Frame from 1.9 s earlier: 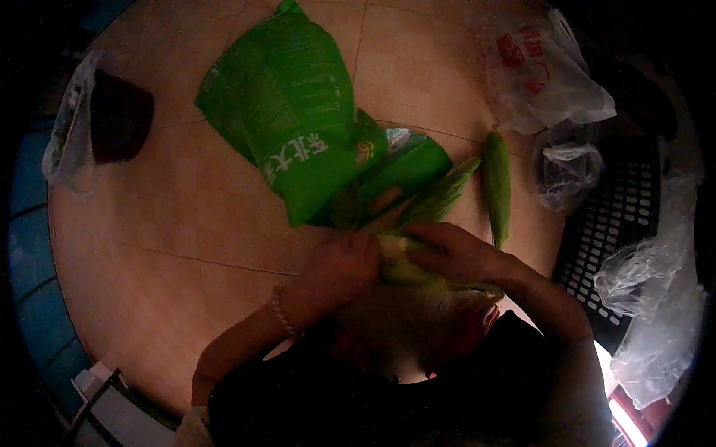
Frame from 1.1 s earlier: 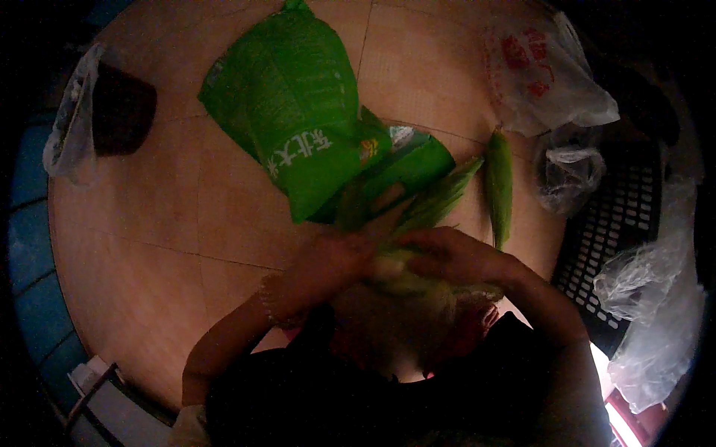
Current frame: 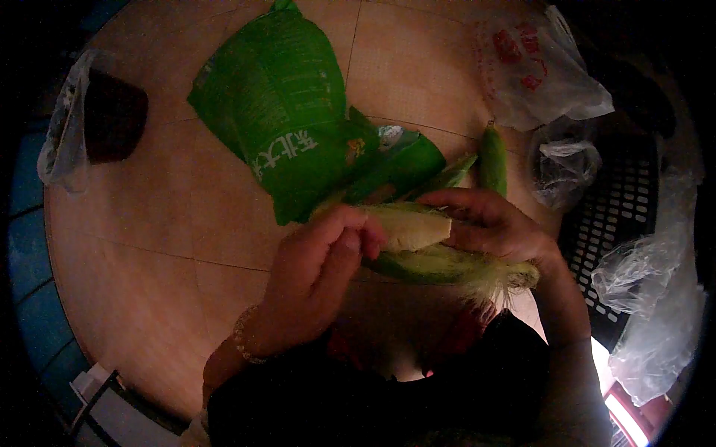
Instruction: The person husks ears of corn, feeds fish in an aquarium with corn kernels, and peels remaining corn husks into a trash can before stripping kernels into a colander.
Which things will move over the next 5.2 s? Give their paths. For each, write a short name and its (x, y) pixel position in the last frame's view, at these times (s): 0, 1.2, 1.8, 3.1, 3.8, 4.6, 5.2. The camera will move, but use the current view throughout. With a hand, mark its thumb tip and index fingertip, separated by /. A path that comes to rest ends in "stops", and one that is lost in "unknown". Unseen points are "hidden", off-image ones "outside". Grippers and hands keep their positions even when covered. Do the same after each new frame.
partly husked ear of corn: (425, 246) (423, 254) (411, 247) (414, 247) (390, 238) (386, 243) (385, 242)
left hand: (360, 238)/(365, 237) (369, 254)/(371, 218) (361, 236)/(352, 202) (320, 214)/(328, 219) (369, 265)/(376, 271) (367, 278)/(376, 280) (364, 270)/(381, 263)
right hand: (444, 240)/(420, 201) (427, 247)/(402, 213) (417, 236)/(407, 202) (423, 237)/(402, 207) (435, 275)/(415, 223) (434, 289)/(412, 228) (438, 288)/(413, 229)

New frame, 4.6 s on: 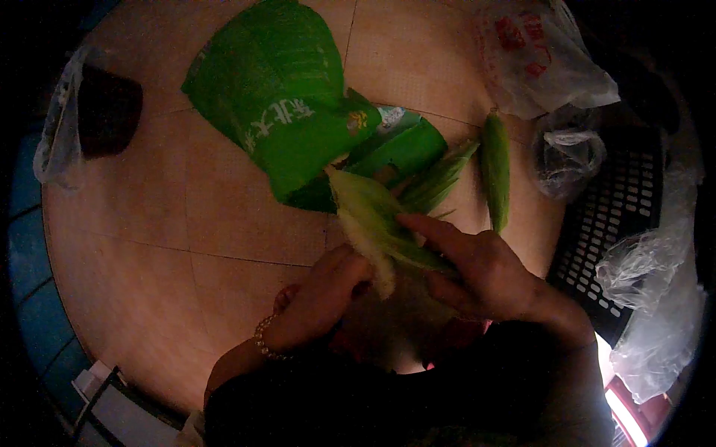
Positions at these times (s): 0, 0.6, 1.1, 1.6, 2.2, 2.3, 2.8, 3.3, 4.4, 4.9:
partly husked ear of corn: (387, 231) (386, 231) (384, 231) (378, 227) (374, 237) (374, 243) (376, 251) (389, 248) (336, 198) hidden
left hand: (368, 269)/(376, 271) (364, 260)/(382, 252) (366, 264)/(384, 253) (385, 258)/(380, 249) (376, 280)/(348, 276) (371, 290)/(348, 286) (374, 296)/(370, 293) (377, 302)/(375, 292) (285, 195)/(275, 202) (305, 199)/(298, 205)
right hand: (438, 280)/(414, 216) (442, 279)/(416, 216) (435, 286)/(408, 225) (422, 281)/(406, 222) (404, 290)/(387, 252) (396, 289)/(379, 249) (386, 298)/(377, 270) (390, 294)/(386, 275) (344, 194)/(349, 156) (304, 134)/(304, 118)

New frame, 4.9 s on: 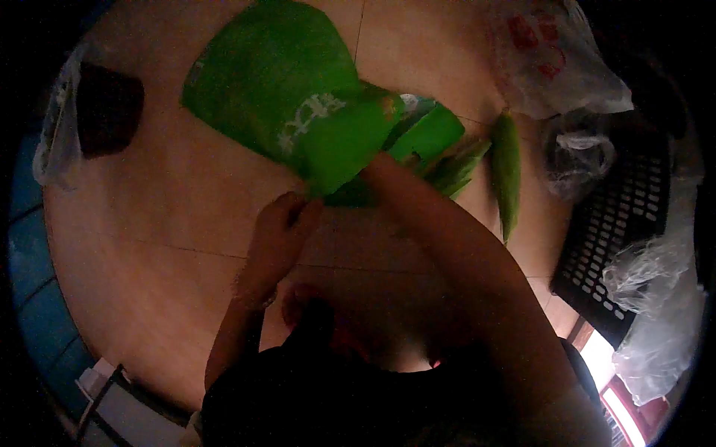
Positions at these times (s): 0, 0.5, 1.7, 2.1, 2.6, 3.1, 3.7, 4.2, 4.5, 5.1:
handful of corn kernels: hidden (371, 235) (362, 229) (362, 228) (364, 229) (361, 231) (359, 233) (335, 249) (336, 238) (343, 238)
left hand: (321, 201)/(313, 206) (358, 212)/(393, 210) (314, 201)/(376, 179) (314, 198)/(377, 177) (310, 199)/(376, 177) (307, 202)/(380, 180) (300, 205)/(374, 182) (315, 229)/(344, 222) (312, 221)/(345, 205) (309, 217)/(352, 202)
right hand: (317, 132)/(316, 115) (421, 179)/(417, 177) (406, 234)/(401, 220) (390, 252)/(376, 238) (405, 217)/(403, 203) (406, 228)/(406, 215) (390, 238)/(389, 228) (348, 175)/(353, 163) (381, 210)/(381, 196) (365, 242)/(364, 233)

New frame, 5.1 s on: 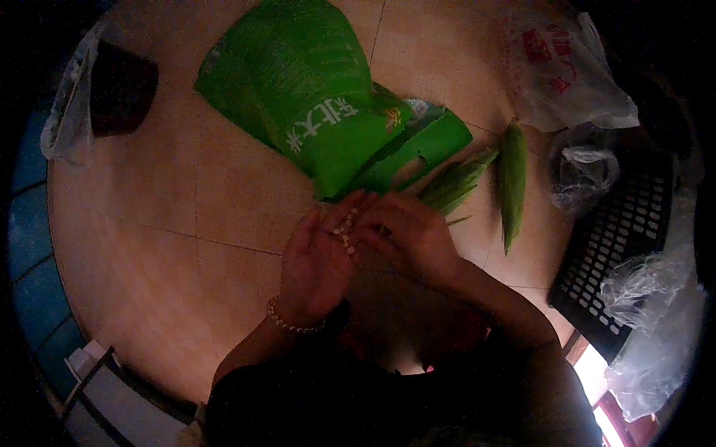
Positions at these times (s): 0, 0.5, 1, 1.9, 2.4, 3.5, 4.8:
left hand: (314, 208)/(358, 197) (325, 209)/(368, 200) (316, 232)/(312, 250) unknown
right hand: (367, 237)/(367, 228) (367, 237)/(366, 224) (360, 166)/(363, 165) outside unknown

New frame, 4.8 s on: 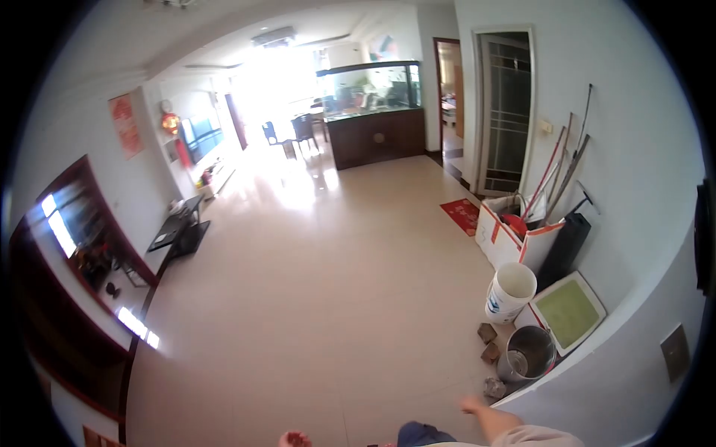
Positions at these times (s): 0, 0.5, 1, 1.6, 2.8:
left hand: (291, 431)/(295, 433) (297, 268)/(298, 267) unknown
right hand: (460, 406)/(463, 407) (410, 329)/(413, 332) unknown

